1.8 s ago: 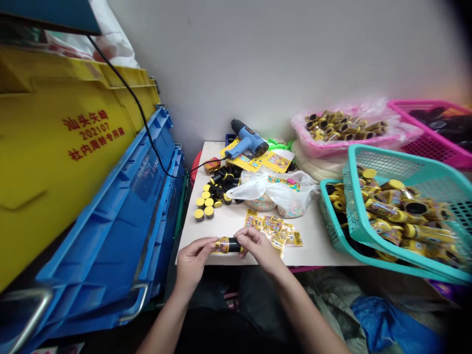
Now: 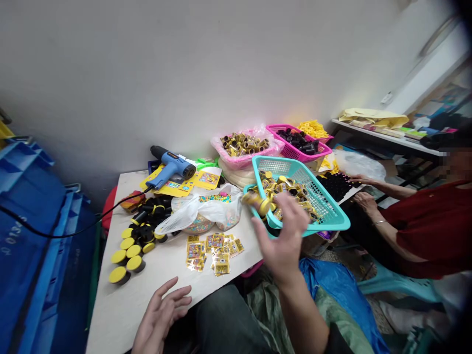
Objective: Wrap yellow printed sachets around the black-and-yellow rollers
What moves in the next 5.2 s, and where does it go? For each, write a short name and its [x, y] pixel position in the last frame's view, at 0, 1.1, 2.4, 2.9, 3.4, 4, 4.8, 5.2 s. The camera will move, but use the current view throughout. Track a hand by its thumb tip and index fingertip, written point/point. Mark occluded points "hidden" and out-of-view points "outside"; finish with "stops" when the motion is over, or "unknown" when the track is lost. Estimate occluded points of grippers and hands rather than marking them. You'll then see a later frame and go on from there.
black roller with yellow cap: [136, 265] [136, 265] [136, 265] [134, 265] [155, 275] [169, 283] [177, 290] [173, 293]
yellow printed sachet: hidden hidden [164, 289] [128, 314] [119, 320] [151, 292] [160, 297] [152, 303]
left hand: [172, 295]/[176, 281] [165, 297]/[169, 295] [158, 303]/[152, 289] [119, 318]/[115, 308] [111, 314]/[117, 306] [147, 296]/[144, 287] [150, 303]/[151, 293] [161, 310]/[157, 284]
right hand: [256, 231]/[263, 213] [198, 244]/[201, 242] [161, 296]/[163, 295] [135, 274]/[130, 261] [148, 281]/[154, 268] [173, 276]/[173, 276] [181, 278]/[178, 286] [176, 292]/[175, 283]

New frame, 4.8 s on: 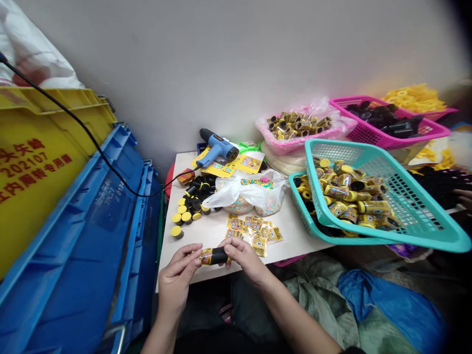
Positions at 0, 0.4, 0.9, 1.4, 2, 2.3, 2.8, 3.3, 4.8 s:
black roller with yellow cap: [219, 256] [216, 257] [218, 267] [336, 195] hidden hidden hidden hidden hidden
yellow printed sachet: [206, 257] [201, 259] [207, 270] [319, 186] hidden hidden hidden hidden hidden
black roller with yellow cap: [177, 232] [177, 232] [177, 232] [177, 232] [177, 232] [177, 232] [177, 232] [177, 232] [220, 248]
yellow printed sachet: hidden hidden hidden hidden hidden [217, 241] [208, 246] [189, 253] [195, 253]
left hand: [199, 259]/[200, 251] [207, 267]/[204, 246] [220, 274]/[219, 262] [222, 269]/[220, 249] [203, 260]/[207, 258] [210, 246]/[207, 235] [200, 245]/[197, 238] [188, 251]/[183, 244] [192, 253]/[191, 246]
right hand: [224, 247]/[220, 252] [219, 257]/[218, 250] [227, 255]/[207, 252] [317, 217]/[343, 192] [238, 224]/[239, 225] [223, 243]/[218, 239] [212, 242]/[213, 234] [193, 250]/[191, 241] [223, 243]/[217, 239]

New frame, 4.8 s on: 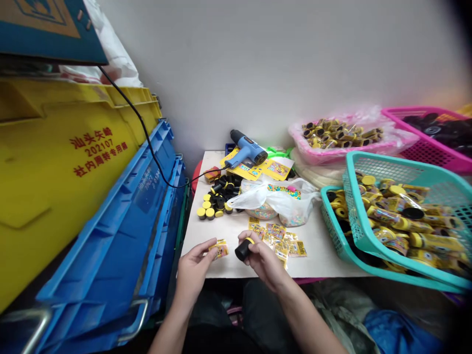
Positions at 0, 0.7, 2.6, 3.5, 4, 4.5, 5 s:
black roller with yellow cap: hidden hidden hidden hidden hidden [240, 230] [240, 245]
yellow printed sachet: hidden hidden hidden [233, 241] [204, 247] [214, 244] [228, 248]
left hand: [218, 248]/[216, 240] [217, 250]/[219, 248] [241, 253]/[250, 246] [231, 248]/[224, 231] [202, 247]/[203, 242] [209, 243]/[212, 239] [224, 249]/[226, 243]
right hand: [249, 245]/[243, 240] [242, 246]/[237, 242] [385, 223]/outside [235, 251]/[229, 227] [221, 209]/[215, 205] [244, 228]/[240, 218] [243, 249]/[241, 240]

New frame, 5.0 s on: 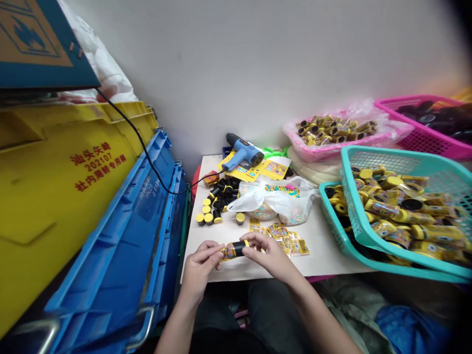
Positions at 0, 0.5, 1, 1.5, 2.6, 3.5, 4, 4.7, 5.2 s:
black roller with yellow cap: [239, 248] [240, 256] [237, 266] hidden hidden hidden hidden hidden hidden
yellow printed sachet: [227, 252] [229, 259] [227, 268] hidden hidden hidden hidden hidden hidden
black roller with yellow cap: [240, 218] [240, 218] [240, 218] [240, 218] [240, 218] [237, 235] [237, 251] [235, 271] [238, 267]
yellow printed sachet: hidden hidden hidden hidden [237, 245] [213, 253] [224, 258] [225, 273] [227, 267]
left hand: [224, 253]/[225, 246] [237, 263]/[235, 251] [242, 279]/[240, 263] [251, 265]/[258, 253] [236, 252]/[230, 239] [208, 252]/[211, 250] [220, 256]/[224, 251] [243, 283]/[240, 268] [228, 261]/[231, 248]
right hand: [242, 251]/[241, 243] [247, 247]/[231, 243] [243, 263]/[230, 254] [362, 216]/[453, 187] [238, 246]/[242, 234] [237, 237]/[238, 230] [237, 257]/[237, 247] [238, 267]/[224, 260] [233, 280]/[231, 258]

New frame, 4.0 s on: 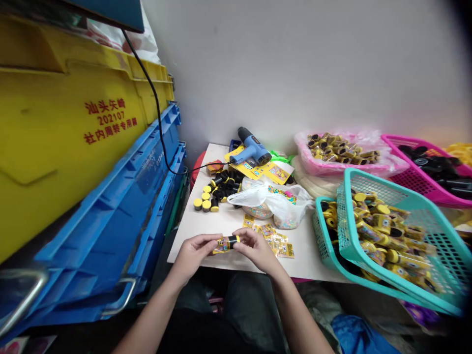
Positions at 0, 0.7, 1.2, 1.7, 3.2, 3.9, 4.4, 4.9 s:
black roller with yellow cap: [232, 241] [229, 259] [234, 255] hidden hidden hidden hidden hidden
yellow printed sachet: [221, 245] [222, 259] [226, 253] hidden hidden hidden hidden hidden
black roller with yellow cap: hidden hidden hidden hidden [221, 213] [226, 244] [230, 257] [246, 250]
yellow printed sachet: hidden hidden hidden hidden [199, 237] [215, 245] [219, 255] [235, 253]
left hand: [218, 242]/[221, 239] [239, 270]/[236, 256] [230, 248]/[231, 237] [235, 246]/[243, 246] [196, 236]/[197, 231] [219, 248]/[219, 241] [233, 265]/[229, 251] [243, 261]/[245, 245]
right hand: [233, 246]/[234, 237] [236, 255]/[221, 247] [229, 266]/[232, 246] [356, 222]/[412, 210] [220, 218]/[220, 210] [228, 255]/[226, 241] [236, 255]/[224, 242] [247, 255]/[244, 239]

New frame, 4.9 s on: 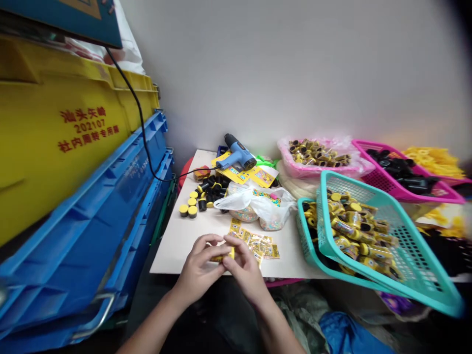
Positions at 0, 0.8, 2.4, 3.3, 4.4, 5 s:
black roller with yellow cap: hidden hidden hidden [216, 267] [227, 257] [222, 250]
yellow printed sachet: hidden hidden [184, 240] [203, 248] [214, 246] [207, 255]
left hand: [226, 264]/[228, 247] [226, 263]/[234, 252] [180, 240]/[181, 236] [195, 250]/[200, 257] [213, 244]/[209, 242] [206, 249]/[209, 246]
right hand: [229, 257]/[227, 241] [236, 228]/[236, 227] [201, 207]/[199, 199] [215, 247]/[206, 254] [225, 241]/[222, 248] [223, 251]/[222, 242]

